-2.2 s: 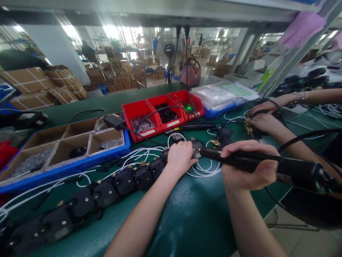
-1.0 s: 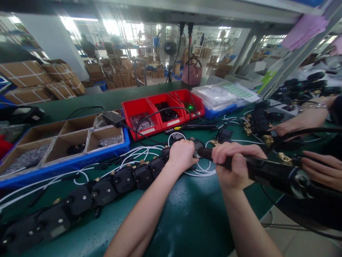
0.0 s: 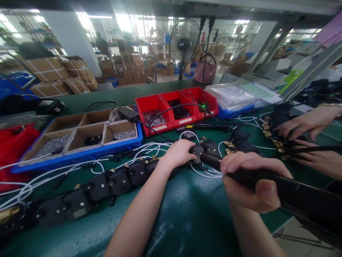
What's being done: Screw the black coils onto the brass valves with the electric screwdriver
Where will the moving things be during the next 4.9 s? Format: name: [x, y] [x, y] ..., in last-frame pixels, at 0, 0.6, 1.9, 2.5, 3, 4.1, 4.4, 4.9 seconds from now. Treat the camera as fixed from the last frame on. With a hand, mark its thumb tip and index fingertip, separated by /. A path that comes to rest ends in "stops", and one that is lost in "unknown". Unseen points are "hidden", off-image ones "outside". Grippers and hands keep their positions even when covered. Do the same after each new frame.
black electric screwdriver: [273, 188] [265, 187] [222, 210] [220, 217] [227, 243] [195, 213] [195, 213] [184, 224]
black coil valve assembly: [152, 167] [152, 167] [152, 167] [152, 167] [166, 170] [171, 166] [172, 165] [174, 167]
black coil valve assembly: [138, 173] [138, 173] hidden hidden hidden hidden hidden [159, 171]
left hand: [195, 157]/[197, 150] [197, 157]/[197, 152] [183, 165]/[186, 156] [184, 164]/[186, 155] [171, 172]/[173, 154] [172, 172]/[174, 159] [173, 172]/[174, 159] [168, 183]/[169, 155]
right hand: [259, 178]/[244, 169] [240, 171]/[233, 171] [218, 208]/[207, 191] [212, 226]/[206, 202] unknown

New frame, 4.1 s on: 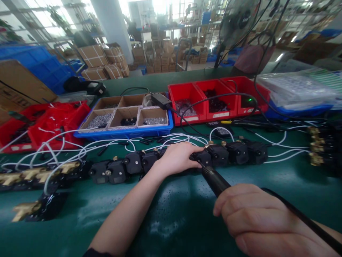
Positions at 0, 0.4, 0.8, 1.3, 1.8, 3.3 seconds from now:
black electric screwdriver: [248, 218] [248, 218] [231, 224] [212, 231] [205, 235] [157, 234]
left hand: [201, 165]/[204, 152] [202, 165]/[204, 152] [196, 174]/[200, 147] [182, 171]/[188, 153] [184, 170]/[188, 153] [167, 164]/[169, 153]

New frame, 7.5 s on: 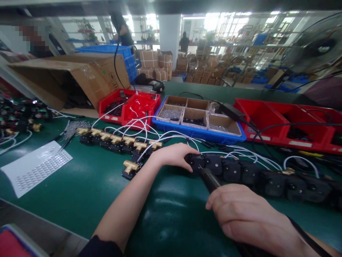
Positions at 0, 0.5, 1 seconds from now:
black electric screwdriver: [235, 221] [218, 216] [221, 223]
left hand: [191, 172]/[202, 155] [192, 170]/[201, 159] [197, 172]/[200, 164]
right hand: [226, 225]/[221, 239] [206, 224]/[206, 234] [200, 225]/[209, 230]

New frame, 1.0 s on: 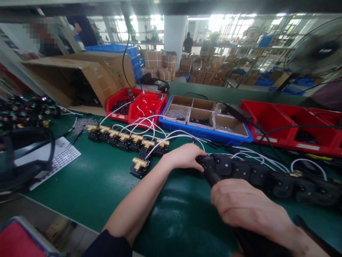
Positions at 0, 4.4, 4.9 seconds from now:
row of three black coil valves: [223, 166] [212, 163] [212, 163]
left hand: [203, 170]/[207, 163] outside outside

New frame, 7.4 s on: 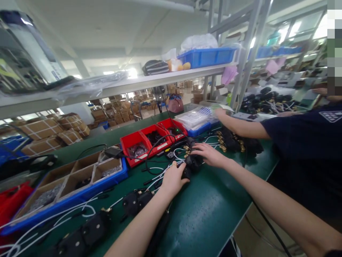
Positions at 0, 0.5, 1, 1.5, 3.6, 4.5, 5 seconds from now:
black coil valve assembly: [186, 171] [181, 179] [181, 179] [181, 179] hidden hidden hidden
black coil valve assembly: [145, 200] [154, 205] [139, 200] [160, 189] [217, 157] [222, 158] [222, 158]
row of three black coil valves: [72, 244] [72, 244] [76, 247] [95, 224] [94, 225] [104, 224] [116, 216]
left hand: [187, 182]/[185, 165] [151, 202]/[149, 181] [86, 251]/[92, 216] [98, 223]/[97, 206] outside/[87, 213] outside/[102, 207] [111, 253]/[110, 194]
right hand: [197, 160]/[191, 154] [179, 188]/[174, 177] [135, 210]/[131, 192] [161, 203]/[148, 186] [216, 162]/[217, 153] [187, 186]/[183, 172] [129, 196]/[132, 184]

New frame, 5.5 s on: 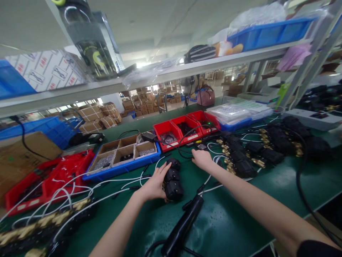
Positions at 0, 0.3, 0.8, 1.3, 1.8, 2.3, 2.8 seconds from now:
black electric screwdriver: [183, 225] [183, 225] [183, 225] [183, 225] [179, 240] [239, 239] [258, 233]
row of three black coil valves: [173, 181] [192, 176] [220, 166] [225, 160] [225, 157] stops
black power cable: [187, 152] [193, 137] [193, 132] [197, 134] stops
left hand: [171, 201]/[171, 163] [187, 191]/[188, 159] [215, 181]/[214, 150] [219, 172]/[217, 152] [170, 195]/[171, 193] [197, 199]/[193, 180] [234, 179]/[214, 154]
right hand: [191, 159]/[194, 155] [191, 147]/[194, 145] [190, 139]/[193, 138] [219, 151]/[214, 150] [190, 240]/[176, 230] [251, 243]/[231, 237] [277, 244]/[249, 215]

